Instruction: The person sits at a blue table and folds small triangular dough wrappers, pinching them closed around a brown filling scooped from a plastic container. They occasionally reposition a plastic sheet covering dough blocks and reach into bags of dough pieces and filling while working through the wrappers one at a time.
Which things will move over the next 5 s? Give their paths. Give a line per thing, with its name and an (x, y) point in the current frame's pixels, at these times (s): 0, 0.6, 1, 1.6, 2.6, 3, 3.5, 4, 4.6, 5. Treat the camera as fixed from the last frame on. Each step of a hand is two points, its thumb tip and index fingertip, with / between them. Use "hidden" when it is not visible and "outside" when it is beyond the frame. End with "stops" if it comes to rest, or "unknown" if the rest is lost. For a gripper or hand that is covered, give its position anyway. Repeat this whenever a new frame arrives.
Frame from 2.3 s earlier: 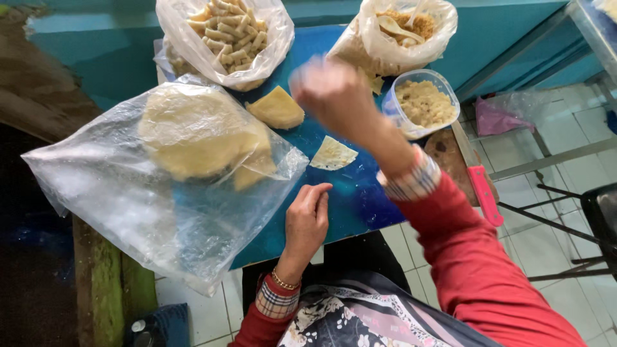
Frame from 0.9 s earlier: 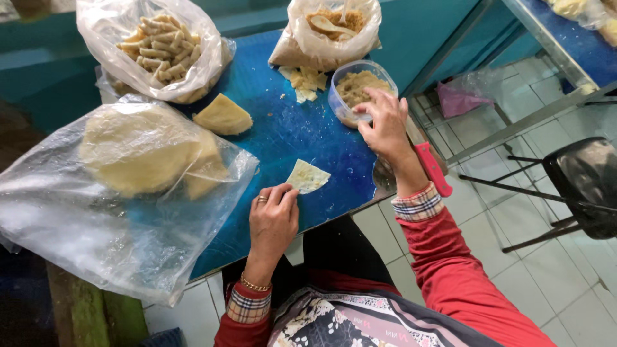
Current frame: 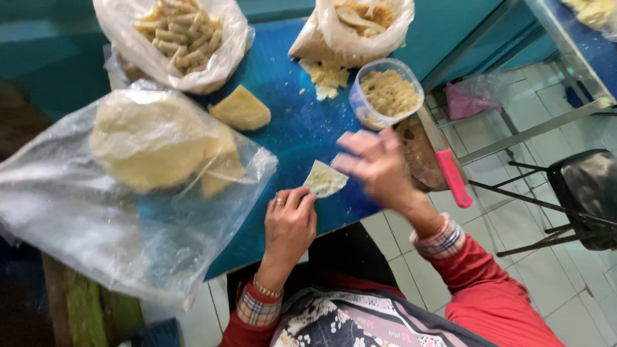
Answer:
small triangular dough wrapper: (325, 179) (325, 181) (325, 182) (322, 177) (319, 175) (320, 178) (321, 178) (312, 173) stops
small pale plastic spoon: (358, 20) (351, 17) (353, 24) (356, 36) (326, 168) (349, 126) (358, 74) (368, 21) stops
left hand: (310, 207)/(313, 197) (309, 207)/(311, 196) (310, 208)/(311, 198) (303, 199)/(306, 192) (307, 191)/(315, 174) (298, 189)/(302, 182) (306, 189)/(297, 184) (297, 182)/(289, 182) (298, 179)/(292, 180) (300, 177)/(294, 178)
right hand: (357, 164)/(339, 158) (357, 25)/(363, 15) (359, 20)/(357, 22) (372, 38)/(368, 45) (334, 163)/(335, 159) (365, 127)/(359, 133) (350, 12)/(358, 0) (330, 175)/(335, 171) (323, 174)/(326, 159) (319, 175)/(320, 156)

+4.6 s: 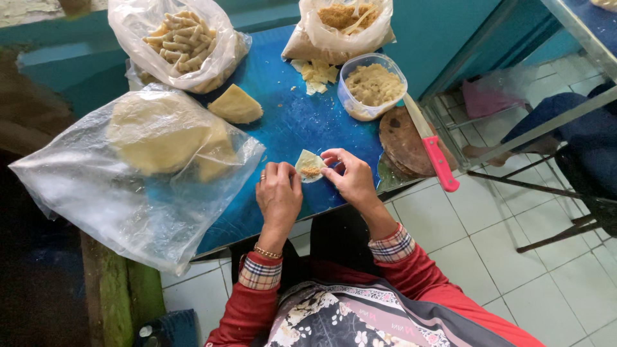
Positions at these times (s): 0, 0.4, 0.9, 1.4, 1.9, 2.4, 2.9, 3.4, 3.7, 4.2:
left hand: (298, 174)/(292, 175) (300, 172)/(294, 173) (307, 177)/(303, 165) (307, 176)/(301, 165) (307, 178)/(309, 173) (307, 170)/(306, 171) (304, 160)/(297, 155) (310, 172)/(307, 174) (311, 170)/(306, 168) (311, 172)/(305, 169)
right hand: (322, 169)/(324, 154) (319, 170)/(320, 153) (317, 173)/(320, 156) (318, 173)/(318, 157) (316, 183)/(314, 167) (314, 168)/(315, 165) (315, 174)/(314, 167) (317, 170)/(320, 165) stops

